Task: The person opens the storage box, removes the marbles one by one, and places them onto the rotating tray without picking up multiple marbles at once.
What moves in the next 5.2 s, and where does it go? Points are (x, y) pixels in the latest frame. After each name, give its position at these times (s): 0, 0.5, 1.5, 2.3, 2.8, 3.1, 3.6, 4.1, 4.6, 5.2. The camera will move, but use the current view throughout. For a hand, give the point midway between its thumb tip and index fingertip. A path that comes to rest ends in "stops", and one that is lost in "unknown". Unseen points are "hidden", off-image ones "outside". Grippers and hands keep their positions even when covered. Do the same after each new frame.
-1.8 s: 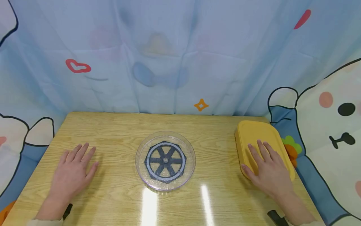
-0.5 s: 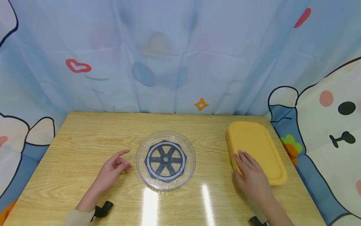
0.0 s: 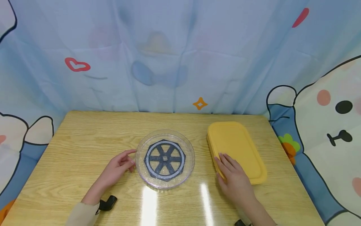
yellow storage box: (236, 155) (225, 155) stops
yellow box lid: (237, 151) (226, 151) (225, 150) (239, 141) (263, 143) (265, 147) (266, 151) (263, 155) stops
right hand: (225, 164) (215, 165) (217, 163) (250, 151) (299, 143) (299, 147) (298, 156) (294, 161) (294, 158) (271, 141)

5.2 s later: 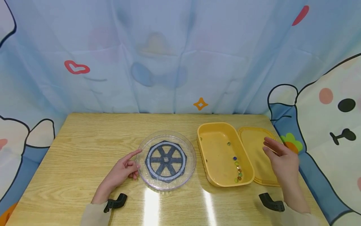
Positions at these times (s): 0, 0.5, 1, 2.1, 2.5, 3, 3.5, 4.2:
olive green glass marble: (201, 139) (201, 139) (201, 139) (202, 138) (203, 138) (203, 129) (186, 142) (182, 148)
right hand: (273, 140) (243, 127) (229, 129) (212, 135) (212, 136) (212, 128) (197, 141) (192, 149)

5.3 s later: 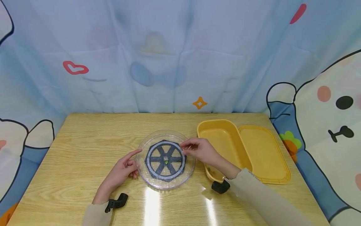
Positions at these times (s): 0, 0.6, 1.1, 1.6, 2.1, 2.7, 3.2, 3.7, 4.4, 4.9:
yellow-green glass marble: hidden hidden hidden hidden hidden hidden (208, 156) (209, 148) (189, 148) (179, 155)
right hand: (192, 149) (193, 147) (201, 140) (216, 132) (217, 151) (216, 155) (217, 154) (219, 145) (200, 145) (188, 154)

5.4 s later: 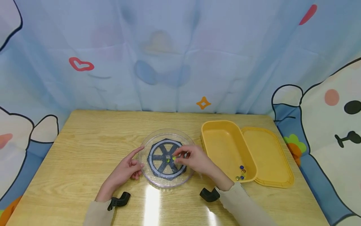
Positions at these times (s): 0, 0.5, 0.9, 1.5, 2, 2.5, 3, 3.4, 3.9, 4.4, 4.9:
yellow-green glass marble: (174, 158) (162, 182) stops
green glass marble: hidden hidden hidden hidden hidden hidden hidden hidden (211, 153) (214, 134) (197, 143)
right hand: (184, 158) (184, 157) (188, 152) (218, 139) (222, 145) (220, 156) (219, 158) (219, 157) (220, 151) (223, 134) (208, 142)

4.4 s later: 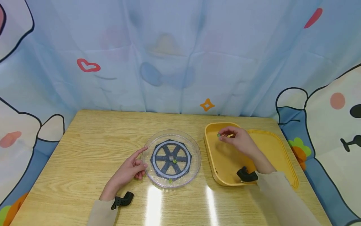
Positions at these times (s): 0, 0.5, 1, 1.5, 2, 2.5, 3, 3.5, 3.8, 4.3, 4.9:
green glass marble: (219, 135) (202, 143) (186, 153) (182, 156) (180, 177) stops
right hand: (227, 135) (211, 143) (195, 154) (191, 156) (194, 154) (215, 145) (225, 148) (224, 160) (224, 165) (224, 168) (224, 161)

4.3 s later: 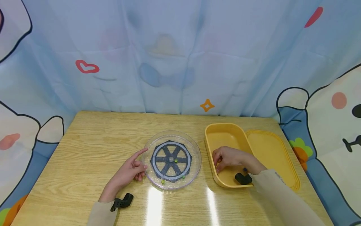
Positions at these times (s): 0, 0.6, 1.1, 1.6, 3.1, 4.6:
clear glass marble: hidden hidden (214, 154) (199, 151) hidden hidden
right hand: (225, 168) (224, 162) (224, 153) (208, 151) (210, 153) (227, 172)

